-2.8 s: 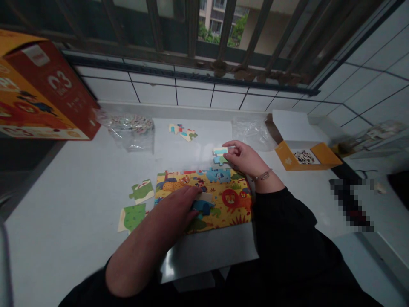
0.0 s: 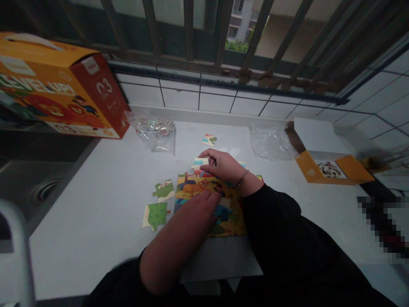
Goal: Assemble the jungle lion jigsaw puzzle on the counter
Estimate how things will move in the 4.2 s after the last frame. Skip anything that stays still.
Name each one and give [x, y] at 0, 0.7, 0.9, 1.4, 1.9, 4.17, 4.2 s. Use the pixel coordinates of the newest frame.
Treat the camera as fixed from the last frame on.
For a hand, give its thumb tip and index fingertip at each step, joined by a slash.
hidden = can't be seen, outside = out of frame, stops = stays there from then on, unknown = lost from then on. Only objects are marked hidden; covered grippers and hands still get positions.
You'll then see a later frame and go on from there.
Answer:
red and blue puzzle piece: [201, 166] [213, 167] stops
green treetop puzzle piece with branches: [164, 190] [164, 190] [164, 190] [164, 190] [164, 190] [178, 168] [183, 166]
right hand: [202, 167]/[201, 159] [215, 169]/[214, 162] [213, 160]/[214, 157] [212, 146]/[208, 140] [210, 148]/[211, 141] [178, 169]/[179, 160] [182, 166]/[182, 156]

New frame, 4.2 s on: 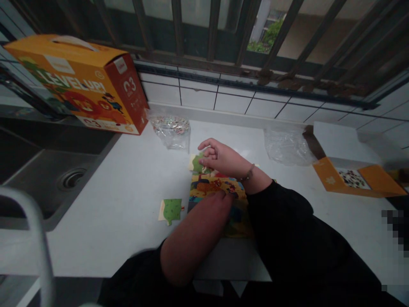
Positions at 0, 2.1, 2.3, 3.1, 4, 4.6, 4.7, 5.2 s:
large green treetop puzzle piece: [171, 210] [171, 210] [171, 210] [233, 156] [273, 168] [295, 170] [302, 171] [302, 171]
blue and cream puzzle piece: [236, 210] [236, 210] [236, 210] [236, 210] [236, 210] [236, 210] [235, 204] [244, 164]
right hand: [198, 163]/[198, 153] [195, 169]/[191, 160] [170, 209]/[159, 201] [219, 160]/[221, 161] [263, 167]/[259, 162] [245, 181]/[244, 178] [239, 197]/[234, 187] [250, 162]/[245, 161]

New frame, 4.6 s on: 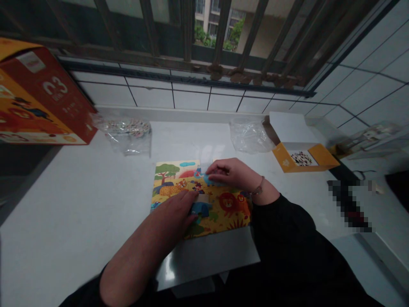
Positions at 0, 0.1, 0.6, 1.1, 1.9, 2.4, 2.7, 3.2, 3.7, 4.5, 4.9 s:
jungle lion jigsaw puzzle: [201, 196] [201, 196] [201, 196] [201, 196] [201, 196] [196, 193] [198, 189] [203, 174] [200, 150] [198, 146] [198, 147]
blue and cream puzzle piece: [201, 206] [199, 204] [208, 162] [206, 162] [204, 164] [203, 151] [202, 143] [200, 130] stops
left hand: [190, 214]/[197, 197] [190, 212]/[198, 194] [192, 211]/[200, 194] [191, 215]/[200, 203] [191, 214]/[198, 203] [196, 231]/[203, 201] [197, 223]/[204, 197] [197, 203]/[203, 186] [196, 171]/[199, 164] [145, 153]/[135, 134] [126, 147]/[129, 146]
right hand: [209, 179]/[208, 176] [202, 196]/[199, 187] [213, 160]/[209, 158] [208, 164]/[201, 157] [205, 167]/[201, 165] [205, 169]/[198, 163] [205, 165]/[198, 160] [237, 151]/[240, 152] [247, 141]/[245, 141] [182, 167]/[184, 171] [176, 172]/[180, 154]

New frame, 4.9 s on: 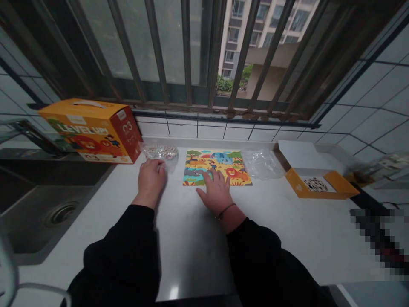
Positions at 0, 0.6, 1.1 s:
clear plastic bag of puzzle pieces: [160, 156] [166, 161] [173, 167]
left hand: [162, 166]/[164, 166] [173, 162]/[173, 164] [187, 172]/[186, 175]
right hand: [198, 189]/[201, 173] [202, 180]/[209, 169] [196, 184]/[202, 181]

